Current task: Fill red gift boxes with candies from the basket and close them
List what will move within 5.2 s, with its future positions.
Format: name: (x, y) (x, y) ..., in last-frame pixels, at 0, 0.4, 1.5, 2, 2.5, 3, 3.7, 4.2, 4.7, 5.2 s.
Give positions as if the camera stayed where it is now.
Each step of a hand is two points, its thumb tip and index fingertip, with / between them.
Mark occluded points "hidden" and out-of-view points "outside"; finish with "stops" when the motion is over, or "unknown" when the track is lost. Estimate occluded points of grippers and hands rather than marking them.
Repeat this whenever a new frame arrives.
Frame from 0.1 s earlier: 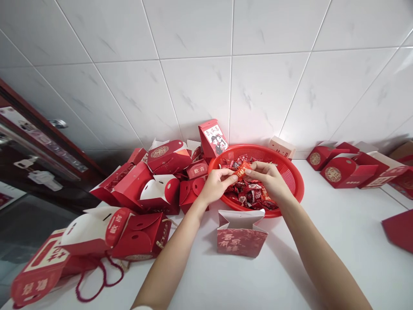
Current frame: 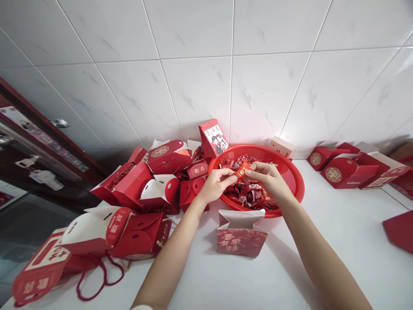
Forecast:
left hand: (241, 178)/(239, 183) (243, 178)/(240, 184) (238, 174)/(233, 184) (236, 175)/(231, 184) (235, 175)/(228, 170) (234, 173)/(236, 168) (234, 174)/(237, 169) (235, 174)/(238, 170) (239, 173)/(244, 176) (244, 177)/(244, 180)
right hand: (244, 170)/(251, 177) (244, 175)/(244, 176) (263, 176)/(259, 179) (263, 189)/(250, 186) (268, 184)/(265, 185) (279, 187)/(270, 186) (274, 181)/(264, 181) (268, 178)/(260, 176) (256, 183)/(255, 180) (245, 183)/(243, 178)

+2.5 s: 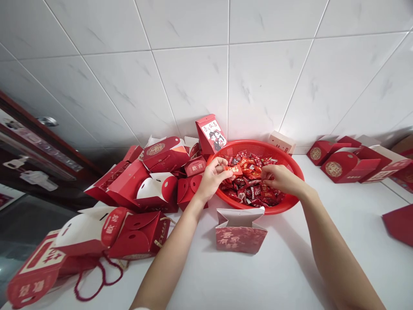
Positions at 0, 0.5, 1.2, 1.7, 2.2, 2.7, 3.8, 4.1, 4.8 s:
small dark wrapped candy: hidden hidden hidden hidden (251, 173) (243, 173) (245, 175) (246, 180) (250, 189)
left hand: (233, 172)/(226, 166) (232, 170)/(235, 164) (233, 171)/(235, 166) (233, 171)/(236, 166) (237, 170)/(243, 173) (242, 174)/(243, 176) (243, 174)/(241, 178) (244, 175)/(239, 182) (250, 187)/(246, 191)
right hand: (267, 180)/(265, 182) (279, 182)/(270, 182) (273, 177)/(263, 177) (268, 174)/(260, 172) (255, 179)/(254, 176) (244, 180)/(242, 175) (246, 177)/(244, 175) (278, 156)/(277, 155) (264, 165)/(262, 162)

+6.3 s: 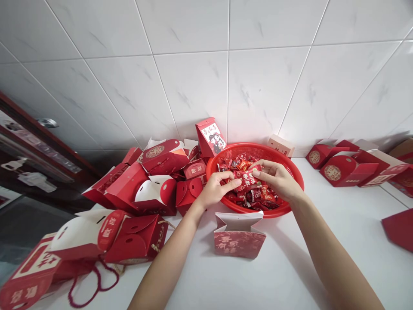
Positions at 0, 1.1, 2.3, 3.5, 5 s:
red snack packet with green dot: (247, 179) (252, 172) (251, 174) (249, 175) (242, 166)
dark red packet with checkered edges: hidden hidden hidden (267, 169) (248, 176)
left hand: (243, 180)/(235, 189) (238, 176)/(238, 163) (242, 176)/(241, 174) (239, 174)/(235, 169) (233, 169)/(232, 167)
right hand: (252, 174)/(250, 172) (254, 170)/(254, 164) (259, 172)/(256, 171) (263, 166)/(271, 168) (252, 175)/(254, 174)

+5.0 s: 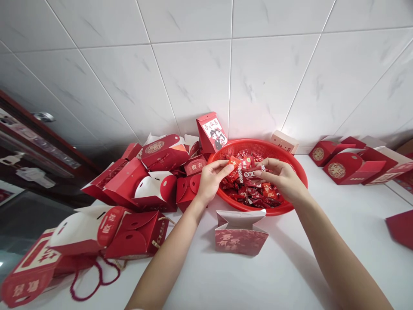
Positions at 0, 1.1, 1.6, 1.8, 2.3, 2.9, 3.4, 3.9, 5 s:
orange wrapped candy: (234, 163) hidden (239, 179) (239, 174) (229, 164) (236, 158) (243, 165) (231, 160) (228, 156)
red snack packet with green dot: (244, 163) hidden hidden hidden hidden hidden hidden (242, 150) (237, 148)
dark red packet with checkered edges: (250, 173) (256, 170) (259, 167) (262, 165) (260, 165) (257, 167) (258, 168) (249, 161) (244, 158)
left hand: (235, 166)/(234, 164) (238, 179)/(241, 176) (237, 187)/(244, 181) (242, 175)/(244, 168) (240, 164)/(234, 159) (242, 163)/(241, 162) (248, 168)/(247, 168) (237, 161)/(236, 164) (234, 160)/(233, 161)
right hand: (254, 172)/(256, 171) (257, 167)/(265, 167) (261, 165)/(269, 165) (264, 163)/(272, 163) (262, 163)/(270, 163) (260, 164)/(267, 165) (259, 167)/(264, 166) (267, 172)/(267, 174) (261, 196)/(257, 196)

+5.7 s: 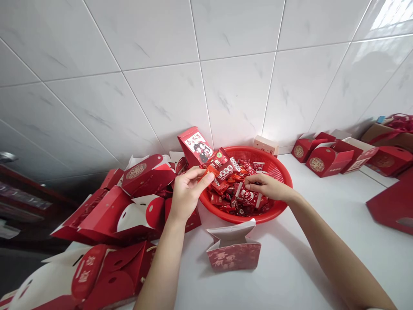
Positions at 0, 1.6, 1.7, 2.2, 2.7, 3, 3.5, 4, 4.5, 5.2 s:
orange wrapped candy: (212, 171) (198, 167) (197, 167) (192, 166) (192, 166) (191, 166) (191, 167) (190, 166) (187, 166) (195, 168)
red snack packet with green dot: (219, 159) (205, 155) (204, 155) (198, 153) (197, 153) (197, 153) (198, 154) (197, 154) (192, 153) (202, 156)
dark red packet with checkered edges: (226, 171) (213, 166) (211, 165) (206, 164) (206, 164) (205, 164) (206, 165) (205, 164) (200, 164) (209, 168)
red and white candy packet: hidden hidden hidden hidden hidden hidden hidden hidden (229, 164) (250, 160)
left hand: (215, 174)/(215, 177) (202, 170)/(202, 170) (200, 170)/(200, 171) (196, 170)/(195, 171) (194, 170)/(195, 171) (195, 170)/(196, 170) (195, 170)/(196, 170) (194, 169)/(195, 170) (189, 168)/(190, 169) (199, 170)/(199, 171)
right hand: (243, 187)/(251, 193) (243, 182)/(240, 178) (228, 192)/(226, 186) (228, 176)/(221, 175) (234, 167)/(237, 172) (222, 176)/(216, 177) unknown

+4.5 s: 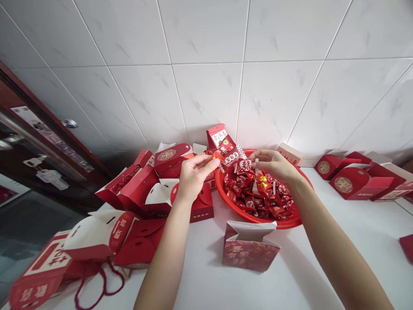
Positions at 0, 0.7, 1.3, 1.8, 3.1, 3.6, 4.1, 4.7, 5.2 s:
orange wrapped candy: (219, 157) (225, 160) (237, 188) (215, 238) hidden hidden (230, 218) (225, 222) hidden
red snack packet with green dot: (226, 146) (233, 151) (254, 182) (238, 232) hidden hidden (258, 220) (257, 214) (257, 215)
dark red packet with checkered edges: (232, 158) (238, 163) (256, 200) (233, 260) hidden hidden (251, 243) hidden hidden
red and white candy packet: (254, 164) (277, 164) (293, 190) (269, 232) hidden hidden hidden hidden hidden
left hand: (221, 159)/(220, 161) (229, 163)/(227, 164) (243, 190)/(240, 195) (218, 236)/(216, 249) unknown
right hand: (250, 166)/(251, 162) (279, 162)/(282, 161) (291, 195)/(289, 182) (274, 237)/(266, 226) unknown

